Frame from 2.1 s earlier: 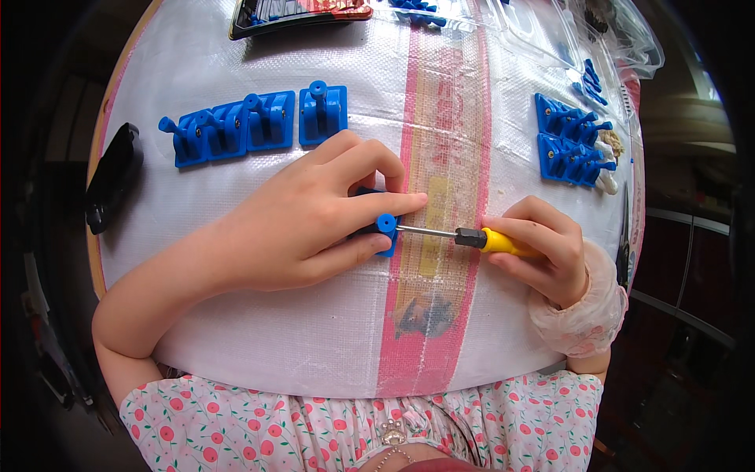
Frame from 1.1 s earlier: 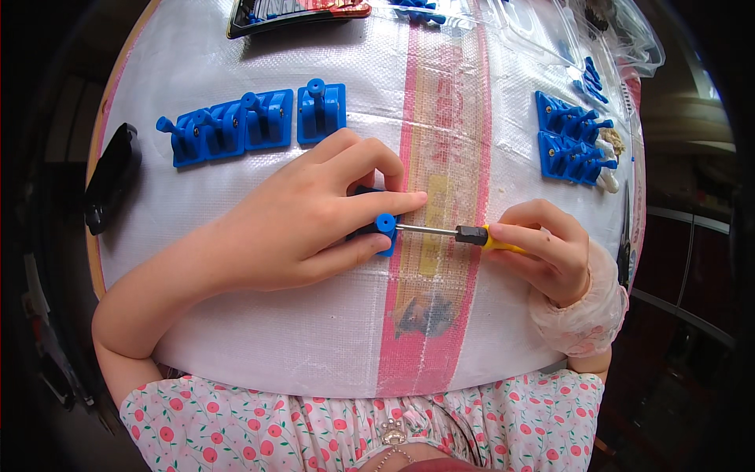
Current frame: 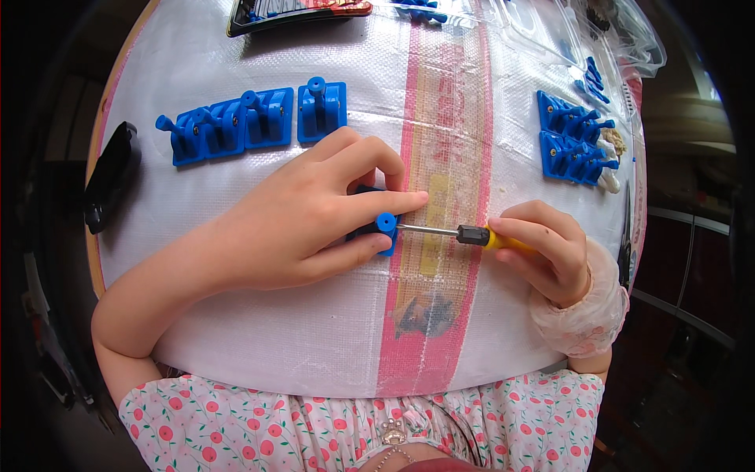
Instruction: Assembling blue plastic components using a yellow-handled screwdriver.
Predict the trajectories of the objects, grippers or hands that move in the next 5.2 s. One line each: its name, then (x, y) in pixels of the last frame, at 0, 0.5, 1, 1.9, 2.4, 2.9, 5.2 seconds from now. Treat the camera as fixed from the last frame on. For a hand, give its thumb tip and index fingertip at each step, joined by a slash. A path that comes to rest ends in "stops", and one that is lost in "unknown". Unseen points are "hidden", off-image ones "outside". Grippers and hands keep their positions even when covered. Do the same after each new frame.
right hand: (495, 257)/(489, 222) (496, 258)/(490, 222) (491, 260)/(487, 227) (494, 261)/(491, 227) (494, 258)/(490, 226) (492, 259)/(491, 229) (493, 262)/(503, 236)

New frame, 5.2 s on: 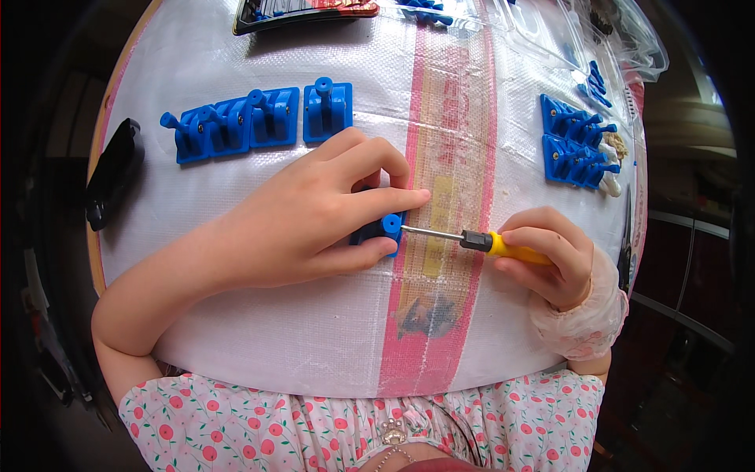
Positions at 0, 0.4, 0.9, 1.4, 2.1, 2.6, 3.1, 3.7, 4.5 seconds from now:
right hand: (495, 264)/(506, 238) (502, 264)/(517, 239) (493, 269)/(510, 245) (503, 269)/(525, 240) (501, 264)/(516, 240) (495, 265)/(506, 230) stops

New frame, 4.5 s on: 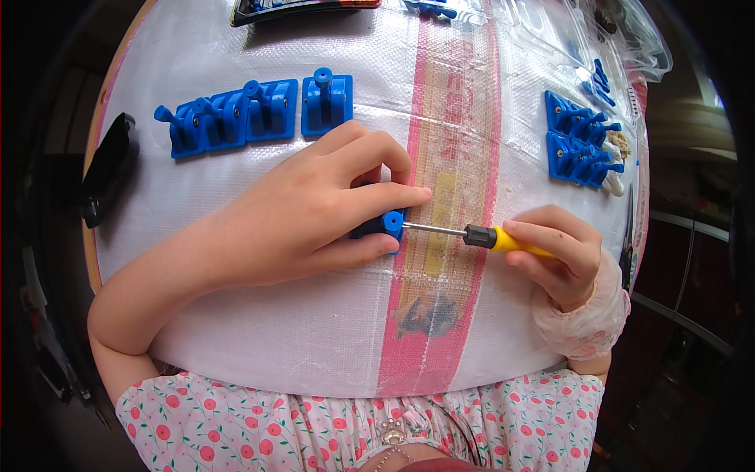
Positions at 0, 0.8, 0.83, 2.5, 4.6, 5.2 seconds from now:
right hand: (503, 258)/(505, 227) (504, 262)/(509, 229) (503, 263)/(510, 229) (506, 256)/(513, 217) (523, 247)/(524, 230) (525, 241)/(525, 225)

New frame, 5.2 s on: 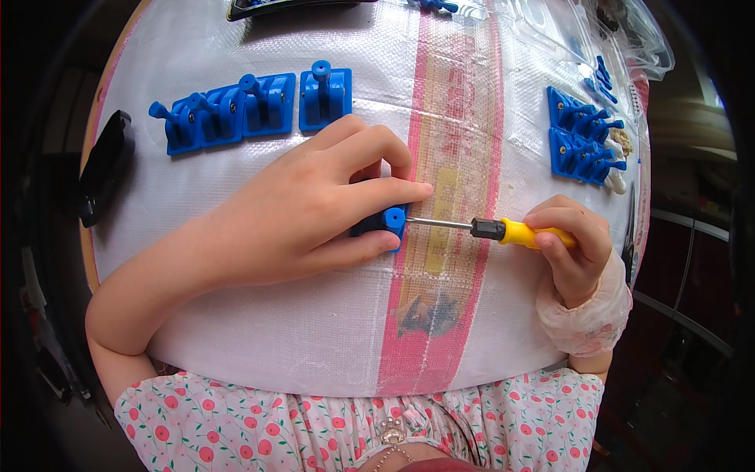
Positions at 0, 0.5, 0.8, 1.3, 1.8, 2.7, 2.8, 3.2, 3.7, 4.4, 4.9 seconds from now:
right hand: (526, 238)/(526, 222) (524, 242)/(526, 223) (517, 253)/(524, 226) (505, 260)/(520, 229) (502, 254)/(521, 221) (505, 260)/(514, 227) (500, 258)/(513, 227) (511, 255)/(515, 229) (504, 251)/(520, 217) (504, 254)/(525, 217) (510, 243)/(531, 213)

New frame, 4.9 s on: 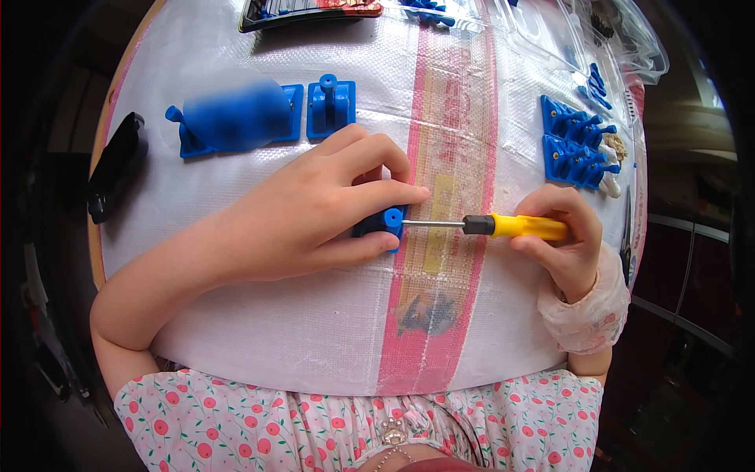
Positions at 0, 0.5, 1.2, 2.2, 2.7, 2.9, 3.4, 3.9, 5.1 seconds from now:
right hand: (508, 245)/(527, 216) (502, 247)/(522, 216) (501, 253)/(527, 218) (526, 229)/(520, 216) (519, 241)/(520, 216) (505, 249)/(520, 214) (508, 244)/(521, 215) (508, 243)/(511, 205) (502, 251)/(513, 219)

